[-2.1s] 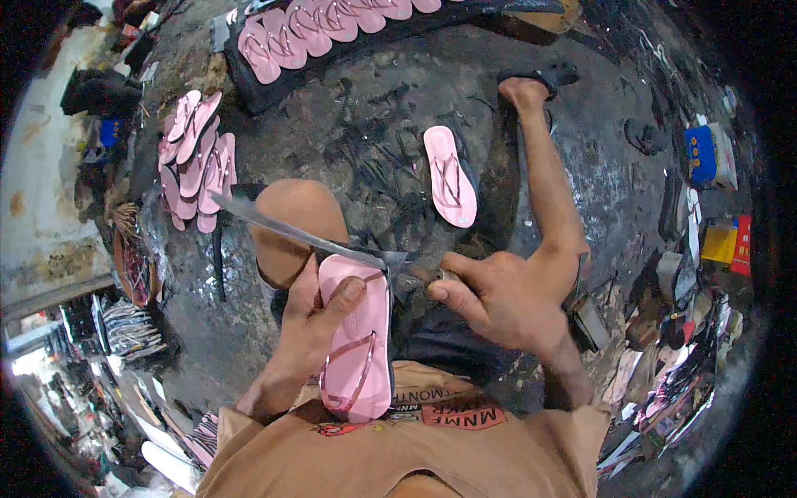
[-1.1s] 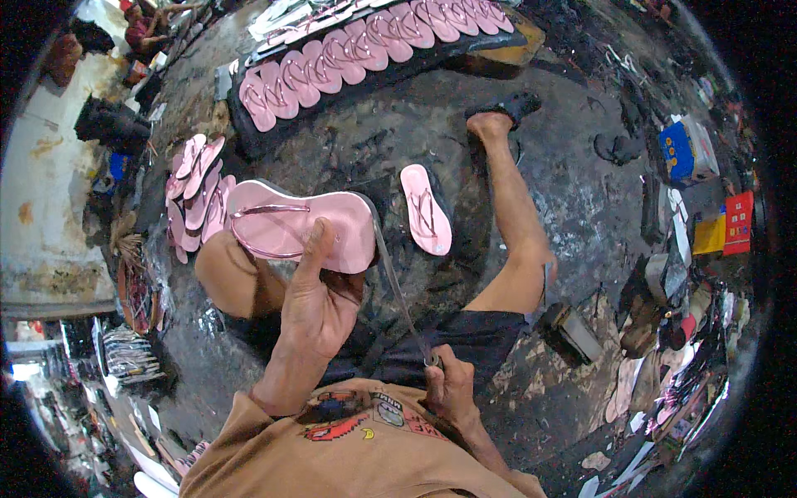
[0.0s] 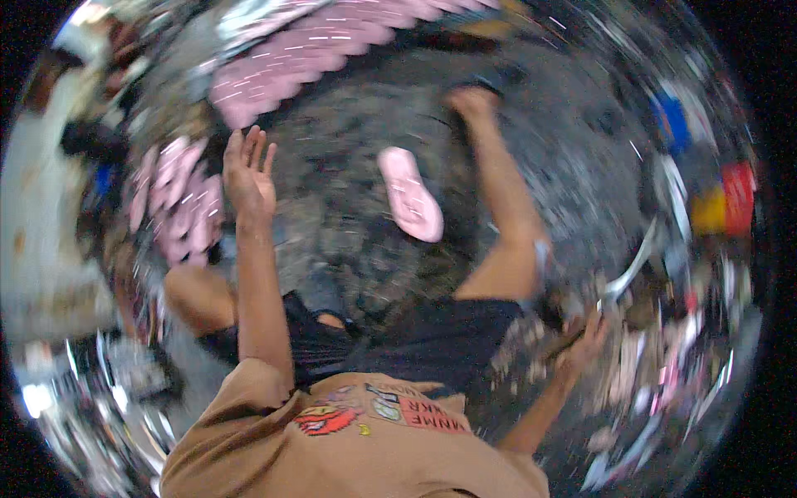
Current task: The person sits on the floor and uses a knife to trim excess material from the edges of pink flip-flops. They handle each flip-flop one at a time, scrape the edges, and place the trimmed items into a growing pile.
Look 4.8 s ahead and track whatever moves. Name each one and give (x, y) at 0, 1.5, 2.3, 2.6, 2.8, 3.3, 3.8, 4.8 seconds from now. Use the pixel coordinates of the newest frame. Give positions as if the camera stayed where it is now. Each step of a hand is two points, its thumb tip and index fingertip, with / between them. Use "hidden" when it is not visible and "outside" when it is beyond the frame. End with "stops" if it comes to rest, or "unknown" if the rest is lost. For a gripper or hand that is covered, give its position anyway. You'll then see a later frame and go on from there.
long knife: (616, 289) (534, 339) (350, 249) (414, 187) (415, 147) (364, 315) (320, 288) (415, 284)
pink flip-flop: (411, 195) (369, 187) (320, 263) (327, 288) (349, 272) (312, 348) (312, 353) (302, 219)
left hand: (236, 137)/(241, 130) (374, 222)/(377, 209) (335, 308)/(323, 278) (346, 340)/(323, 299) (356, 324)/(326, 280) (282, 293)/(288, 278) (298, 314)/(287, 283) (296, 227)/(311, 205)
right hand: (589, 314)/(596, 309) (519, 358)/(536, 350) (378, 297)/(394, 295) (387, 167)/(390, 158) (391, 200)/(388, 193) (413, 361)/(413, 353) (385, 324)/(400, 320) (434, 346)/(438, 340)

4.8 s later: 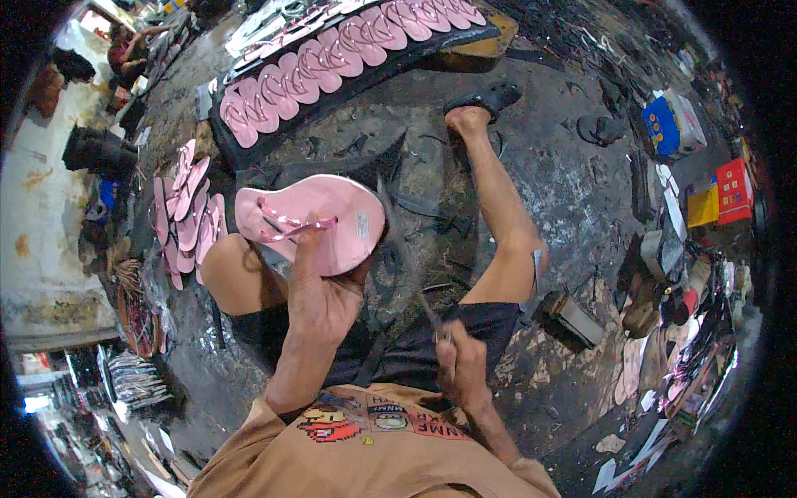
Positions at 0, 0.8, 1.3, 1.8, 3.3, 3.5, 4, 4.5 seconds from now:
long knife: (417, 286) (333, 286) (316, 267) (322, 199) (386, 206) (457, 227) (390, 305) (333, 288)
pink flip-flop: (311, 223) (302, 282) (312, 289) (316, 289) (314, 280) (263, 224) (283, 254) (290, 269)
left hand: (306, 226)/(320, 210) (306, 310)/(309, 296) (322, 330)/(319, 316) (335, 333)/(331, 328) (291, 253)/(301, 232) (284, 238)/(282, 213) (307, 278)/(309, 254) (334, 311)/(323, 284)
right hand: (437, 344)/(440, 340) (390, 350)/(380, 342) (368, 308)/(372, 296) (334, 221)/(320, 253) (400, 219)/(395, 210) (449, 249)/(437, 244) (419, 335)/(433, 328) (397, 323)/(410, 319)

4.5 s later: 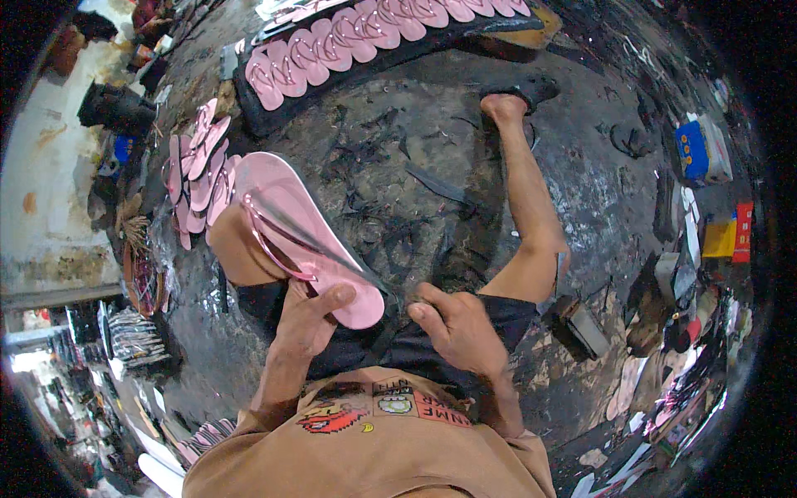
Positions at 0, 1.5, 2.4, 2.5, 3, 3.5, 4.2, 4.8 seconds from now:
long knife: (349, 265) (497, 64) (618, 307) (576, 321) (548, 196) (616, 248) (427, 259) (400, 226)
black rubber sheet with pink flip-flops: (367, 34) (356, 65) (538, 124) (547, 123) (504, 132) (557, 167) (534, 165) (518, 158)
pink flip-flop: (263, 80) (211, 117) (410, 112) (419, 95) (358, 129) (444, 124) (425, 154) (417, 155)
pink flip-flop: (285, 68) (246, 108) (451, 116) (461, 105) (407, 125) (485, 134) (468, 154) (458, 152)
left hand: (348, 291)/(339, 260) (182, 176)/(163, 167) (409, 166)/(415, 172) (421, 142)/(427, 152) (341, 187)/(338, 188) (434, 179)/(442, 201) (409, 223)/(402, 251) (401, 221)/(391, 249)
right hand: (411, 310)/(424, 307) (464, 62)/(470, 71) (596, 305)/(586, 311) (580, 314)/(572, 318) (563, 173)/(565, 181) (606, 238)/(599, 245) (422, 314)/(427, 315) (399, 252)/(405, 232)

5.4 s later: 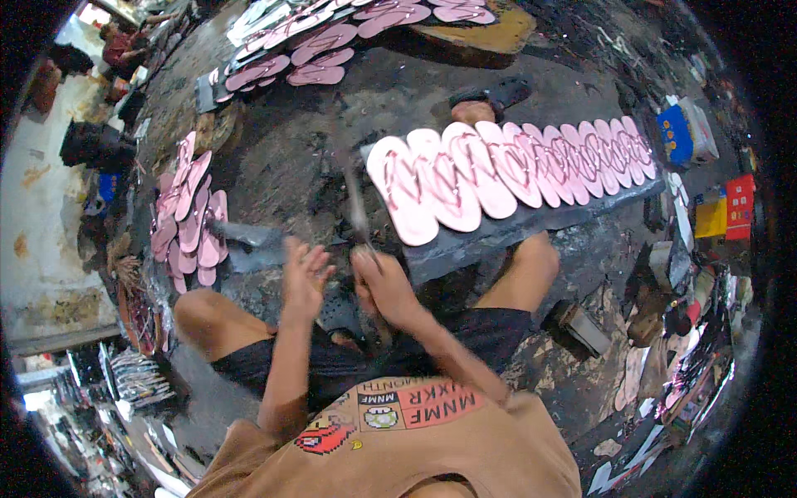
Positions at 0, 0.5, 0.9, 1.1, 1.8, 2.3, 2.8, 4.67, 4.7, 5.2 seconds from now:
long knife: (361, 224) (485, 310) (423, 267) (416, 252) (400, 278) (412, 237) (436, 152) (483, 289) (472, 313) (405, 298)
black rubber sheet with pink flip-flops: (517, 177) (524, 179) (509, 184) (510, 183) (500, 183) (499, 186) (522, 182) stops
pink flip-flop: (401, 190) (395, 182) (377, 199) (381, 197) (374, 202) (373, 213) (372, 288) (286, 254) (294, 243) (311, 268)
pink flip-flop: (445, 181) (441, 175) (427, 189) (428, 187) (418, 195) (419, 204) (413, 211) stops
left hand: (295, 243)/(307, 244) (409, 206)/(418, 223) (392, 228)/(401, 234) (389, 229)/(403, 241) (376, 234)/(395, 255) (376, 246)/(390, 266) (350, 311)/(342, 272) (318, 265)/(312, 237) (322, 261)/(317, 234) (350, 300)/(340, 273)
right hand: (356, 252)/(362, 280) (473, 322)/(474, 315) (428, 306)/(434, 323) (424, 287)/(431, 306) (390, 273)/(395, 252) (392, 241)/(398, 243) (379, 221)/(386, 220) (477, 296)/(465, 291) (469, 326)/(459, 317) (436, 338)/(450, 336)

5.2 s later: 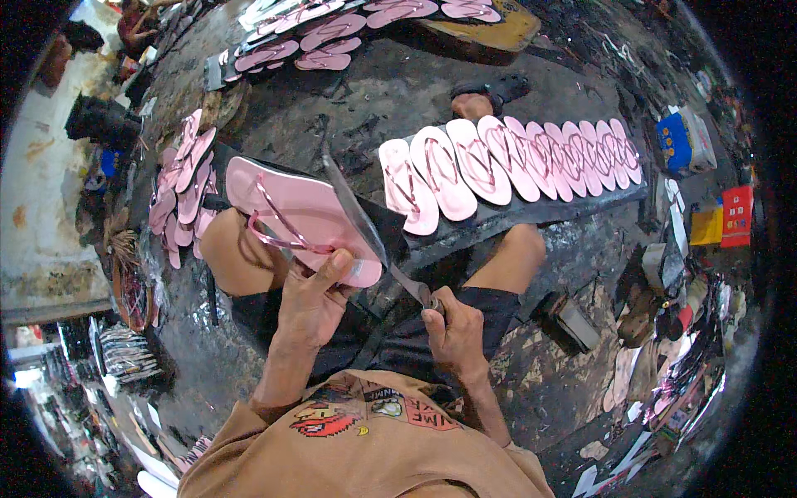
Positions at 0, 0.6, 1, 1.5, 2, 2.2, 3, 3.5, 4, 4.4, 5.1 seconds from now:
long knife: (394, 269) (341, 197) (383, 319) (298, 204) (348, 169) (363, 302) (305, 243) (377, 242) (347, 266) (394, 216) (613, 332)
pink flip-flop: (303, 220) (299, 248) (294, 254) (286, 255) (323, 307) (293, 335) (310, 327) (276, 202) (297, 241) (338, 214) hidden
left hand: (338, 260)/(331, 235) (335, 305)/(321, 265) (305, 293)/(306, 279) (303, 298)/(299, 288) (292, 249)/(296, 229) (267, 253)/(292, 252) (322, 270)/(325, 256) (290, 204)/(302, 194) (329, 286)/(317, 257) (333, 287)/(348, 251) (356, 214)/(350, 218)
right hand: (422, 309)/(437, 311) (352, 228)/(357, 219) (392, 321)/(396, 324) (319, 233)/(330, 225) (332, 249)/(338, 239) (415, 350)/(411, 348) (360, 247)/(378, 242) (396, 302)/(401, 306) (391, 294)/(393, 284) (358, 295)/(372, 264) (593, 353)/(590, 344)

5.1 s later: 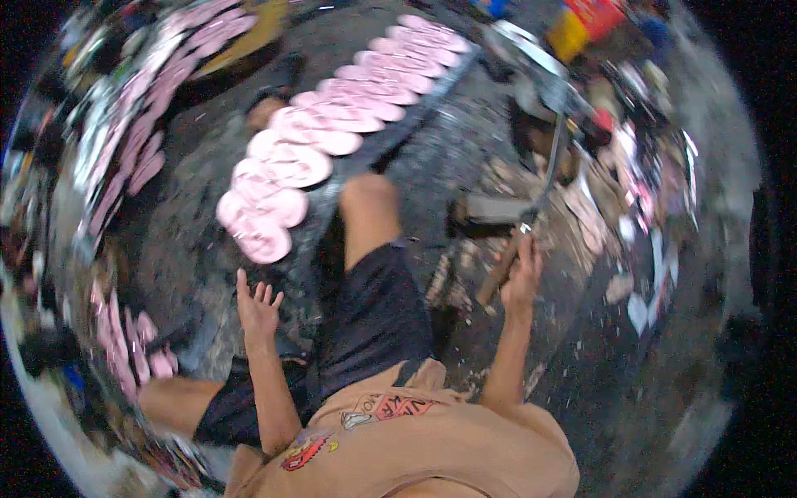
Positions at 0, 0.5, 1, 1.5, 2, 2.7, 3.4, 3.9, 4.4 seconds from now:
long knife: (538, 205) (520, 274) (534, 237) (443, 265) (291, 284) (277, 269) (279, 280) (241, 244) (181, 180)
black rubber sheet with pink flip-flops: (342, 122) (348, 124) (340, 127) (309, 145) (288, 160) (280, 158) (273, 163) (268, 160) (285, 146)
pink flip-flop: (253, 228) (230, 212) (233, 209) (209, 218) (210, 239) (201, 229) (210, 244) (215, 257) (220, 304)
left hand: (241, 273)/(247, 275) (255, 221)/(247, 221) (254, 217)/(236, 218) (222, 226)/(239, 230) (220, 254)/(235, 251) (211, 239)/(225, 236) (221, 257)/(233, 251) (224, 271)/(237, 271) (239, 349)/(224, 332)
right hand: (531, 237)/(524, 230) (512, 292)/(510, 293) (519, 264)/(533, 256) (432, 279)/(430, 263) (304, 308)/(318, 308) (300, 303)/(319, 304) (287, 280)/(279, 268) (261, 277)/(268, 268) (172, 251)/(178, 247)

